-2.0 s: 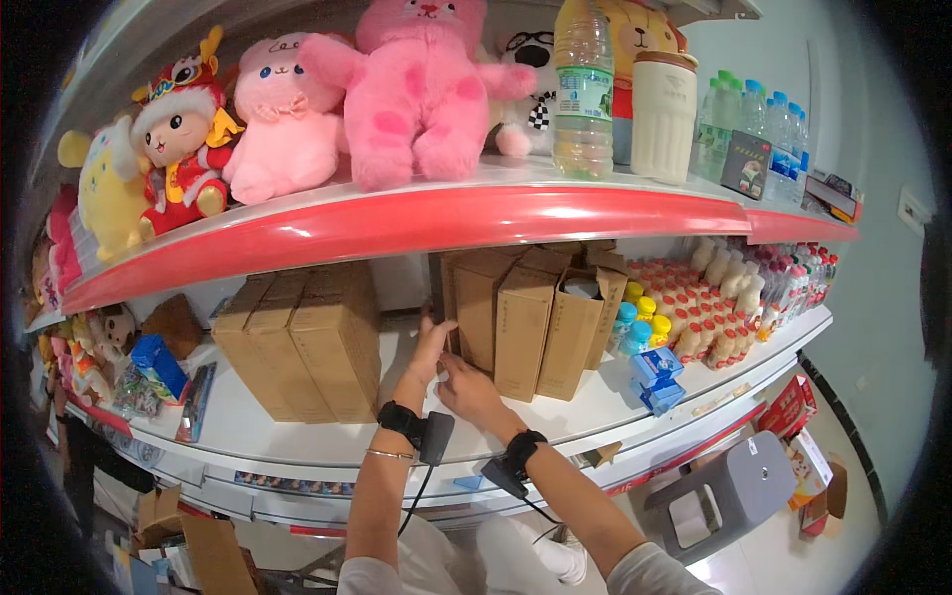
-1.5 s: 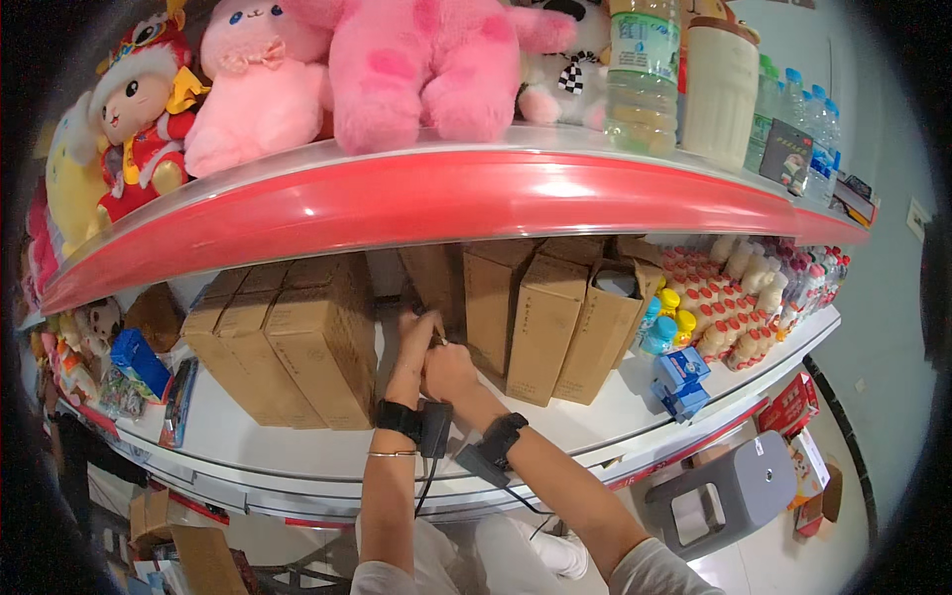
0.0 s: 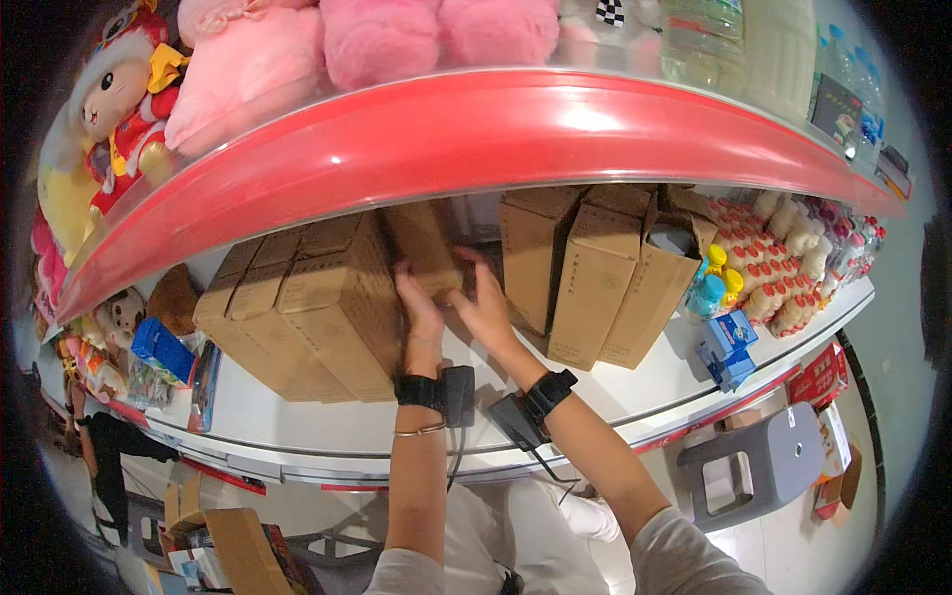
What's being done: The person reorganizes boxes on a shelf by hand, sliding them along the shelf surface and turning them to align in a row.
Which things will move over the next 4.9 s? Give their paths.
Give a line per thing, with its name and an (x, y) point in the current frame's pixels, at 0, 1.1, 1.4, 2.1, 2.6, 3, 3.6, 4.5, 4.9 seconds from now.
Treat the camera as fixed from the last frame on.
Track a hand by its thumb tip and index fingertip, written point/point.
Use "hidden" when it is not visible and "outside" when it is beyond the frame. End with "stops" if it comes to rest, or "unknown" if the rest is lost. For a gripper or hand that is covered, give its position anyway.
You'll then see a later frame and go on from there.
tall brown cardboard box: (425, 250) (439, 235) (427, 236) (432, 239) (420, 237) stops
tall brown cardboard box: (531, 256) (531, 256) (531, 256) (531, 256) (531, 256) (526, 253) (456, 252) (496, 242) (487, 244)
left hand: (401, 262)/(415, 248) (440, 263)/(426, 245) (441, 276)/(434, 273) (445, 275)/(440, 271) (456, 272)/(437, 251) (538, 280)/(491, 226) (476, 258)/(417, 231) (469, 258)/(464, 236) (471, 253)/(443, 228)
right hand: (449, 291)/(468, 251) (444, 306)/(463, 268) (440, 307)/(452, 269) (441, 309)/(445, 276) (449, 330)/(457, 307) (446, 356)/(452, 345) (443, 346)/(451, 338) (483, 261)/(474, 252) (501, 255)/(483, 247)

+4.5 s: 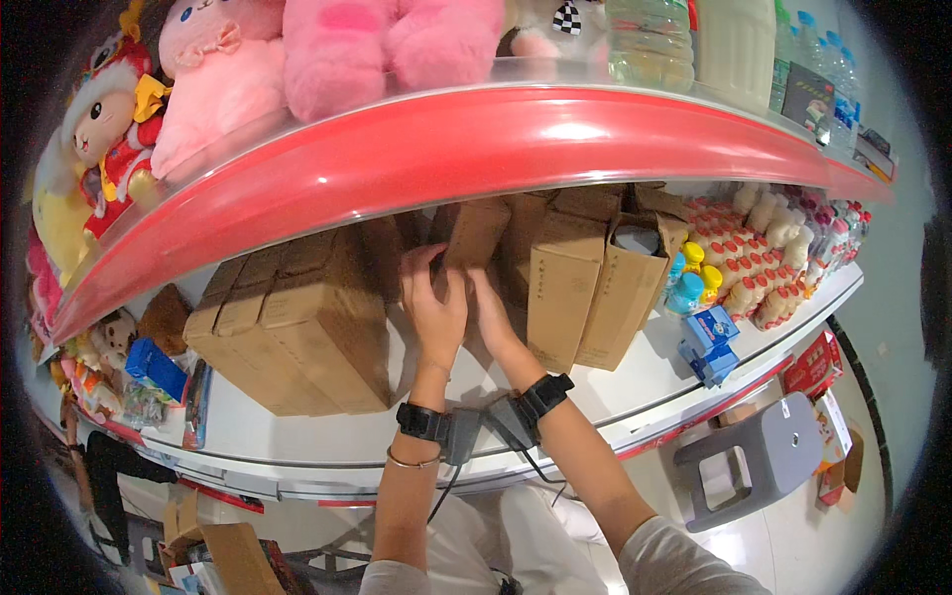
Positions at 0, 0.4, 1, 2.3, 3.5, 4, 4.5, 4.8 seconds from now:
tall brown cardboard box: (472, 253) (464, 255) (443, 251) (444, 255) (439, 253) (421, 256) (406, 257) (424, 256)
left hand: (447, 269)/(440, 249) (448, 265)/(420, 241) (441, 261)/(402, 241) (440, 269)/(406, 255) (447, 261)/(402, 247) (408, 263)/(391, 250) (386, 269)/(389, 260) (397, 270)/(393, 263)
right hand: (461, 272)/(453, 263) (479, 265)/(462, 259) (461, 276)/(474, 249) (478, 272)/(476, 261) (468, 273)/(464, 268) (463, 274)/(469, 269) (442, 285)/(442, 277) (451, 270)/(461, 255)

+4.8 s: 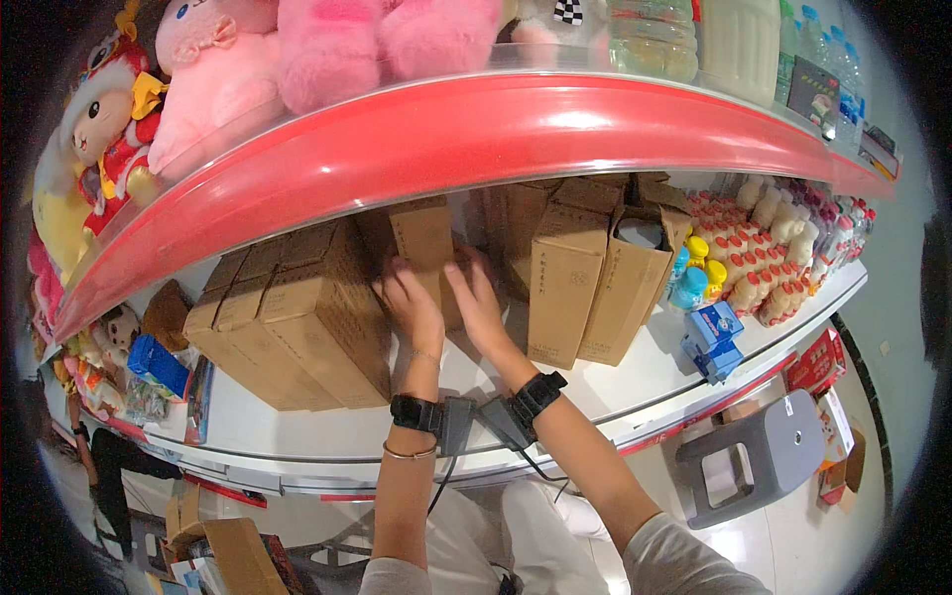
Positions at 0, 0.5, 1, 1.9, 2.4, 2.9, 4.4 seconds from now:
tall brown cardboard box: (425, 250) (442, 243) (435, 247) (402, 250) (385, 257) (386, 268) (386, 268)
tall brown box with green side: (565, 283) (565, 283) (565, 283) (565, 283) (565, 283) (565, 283) (577, 302)
left hand: (398, 265)/(394, 258) (442, 263)/(419, 255) (416, 259)/(402, 248) (418, 272)/(373, 252) (431, 269)/(397, 228) (468, 276)/(464, 247) (544, 360)/(549, 294)
right hand: (453, 265)/(463, 249) (470, 265)/(481, 250) (445, 283)/(469, 245) (434, 295)/(448, 274) (423, 314)/(430, 281) (486, 266)/(511, 233) (406, 343)/(395, 342)

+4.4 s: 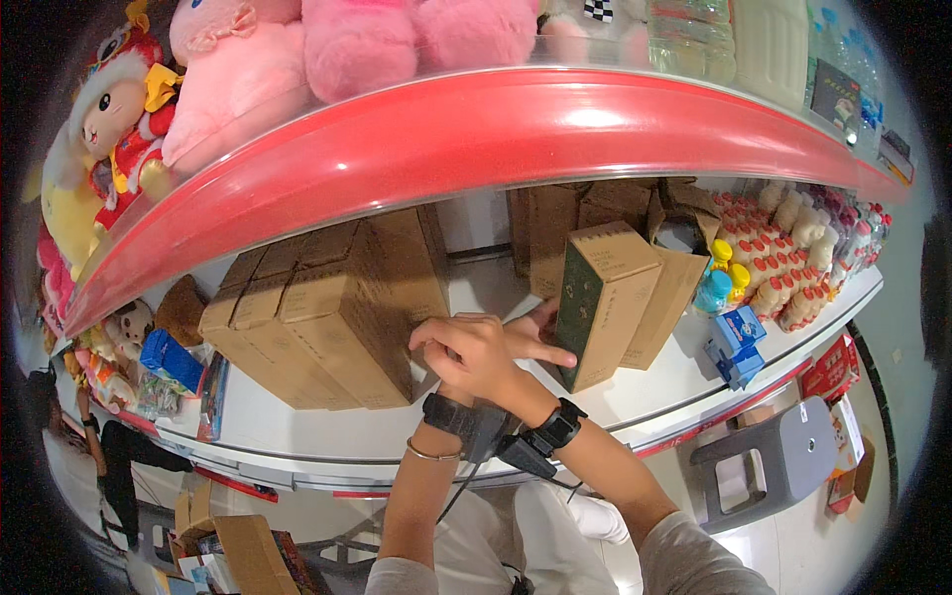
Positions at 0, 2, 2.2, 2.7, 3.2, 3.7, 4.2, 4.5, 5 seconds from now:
tall brown box with green side: (604, 302) (513, 256) (502, 254) (493, 253) (495, 255) (495, 256) (500, 261) (487, 261) (490, 259)
left hand: (569, 360)/(574, 293) (495, 274)/(467, 243) (496, 266)/(462, 236) (494, 267)/(454, 240) (490, 269)/(467, 237) (487, 273)/(474, 239) (484, 266)/(445, 238) (494, 264)/(452, 245) (503, 273)/(485, 242)
right hand: (431, 342)/(420, 341) (532, 259)/(527, 255) (532, 257)/(524, 260) (531, 254)/(523, 260) (531, 253)/(523, 252) (528, 253)/(524, 252) (536, 249)/(520, 254) (534, 250)/(527, 247) (526, 249)/(505, 255)

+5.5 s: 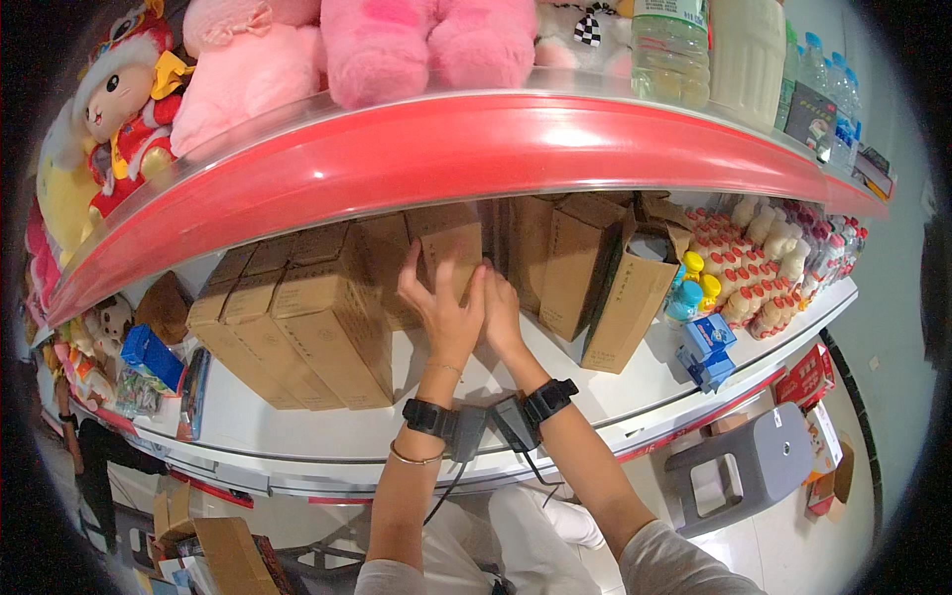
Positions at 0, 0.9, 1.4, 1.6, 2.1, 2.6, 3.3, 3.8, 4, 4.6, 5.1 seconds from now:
tall brown box with green side: (449, 265) (459, 263) (439, 265) (410, 270) (388, 287) (391, 285) (400, 279) (438, 271) (438, 271) (458, 272) (406, 274)
left hand: (477, 274)/(450, 246) (481, 274)/(427, 238) (451, 275)/(429, 240) (446, 275)/(422, 238) (460, 283)/(444, 246) (421, 280)/(383, 256) (428, 276)/(393, 250) (416, 268)/(397, 255) (419, 266)/(395, 250) (456, 267)/(424, 239) (446, 266)/(413, 240)
right hand: (478, 274)/(477, 267) (499, 258)/(475, 275) (473, 268)/(469, 255) (442, 287)/(449, 260) (443, 309)/(432, 285) (439, 302)/(430, 280) (431, 314)/(433, 269) (462, 285)/(458, 271) (472, 271)/(470, 256) (497, 259)/(482, 272) (454, 283)/(453, 275)

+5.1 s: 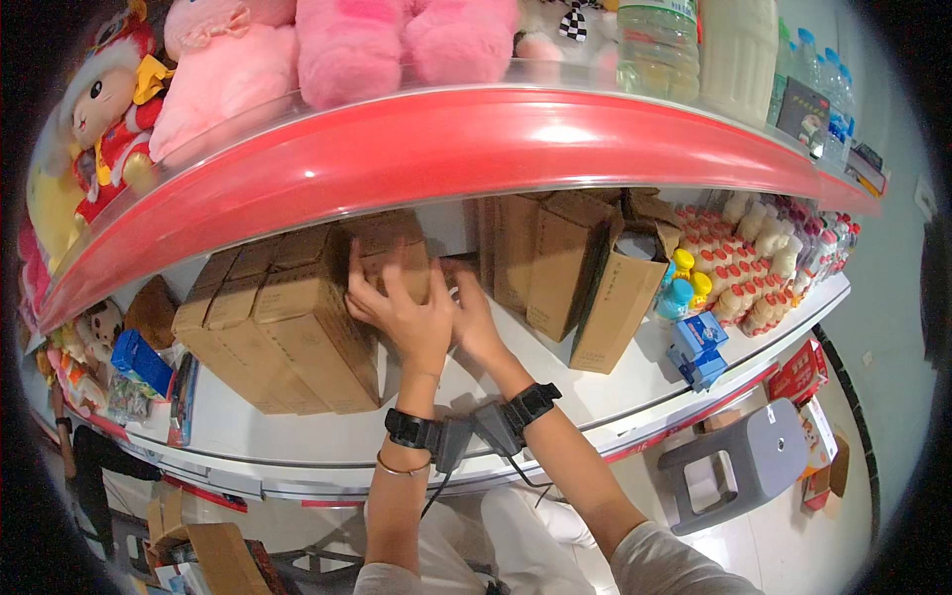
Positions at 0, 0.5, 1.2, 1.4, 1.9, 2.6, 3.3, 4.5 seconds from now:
tall brown box with green side: (394, 275) (381, 272) (386, 271) (374, 269) (379, 291) stops
open-topped brown box with green side: (617, 303) (617, 303) (617, 303) (617, 303) (617, 303) (634, 319) (468, 322) (497, 330)
left hand: (435, 266)/(401, 240) (415, 271)/(400, 227) (409, 272)/(414, 240) (399, 271)/(402, 233) (473, 383)/(464, 349) (457, 373)/(464, 368) (487, 391)/(447, 342) (489, 397)/(457, 344)
right hand: (444, 284)/(443, 275) (423, 312)/(426, 286) (454, 322)/(447, 314) (477, 347)/(467, 342) (522, 346)/(507, 350) (626, 337)/(671, 316) (496, 364)/(485, 332) (530, 282)/(526, 261)

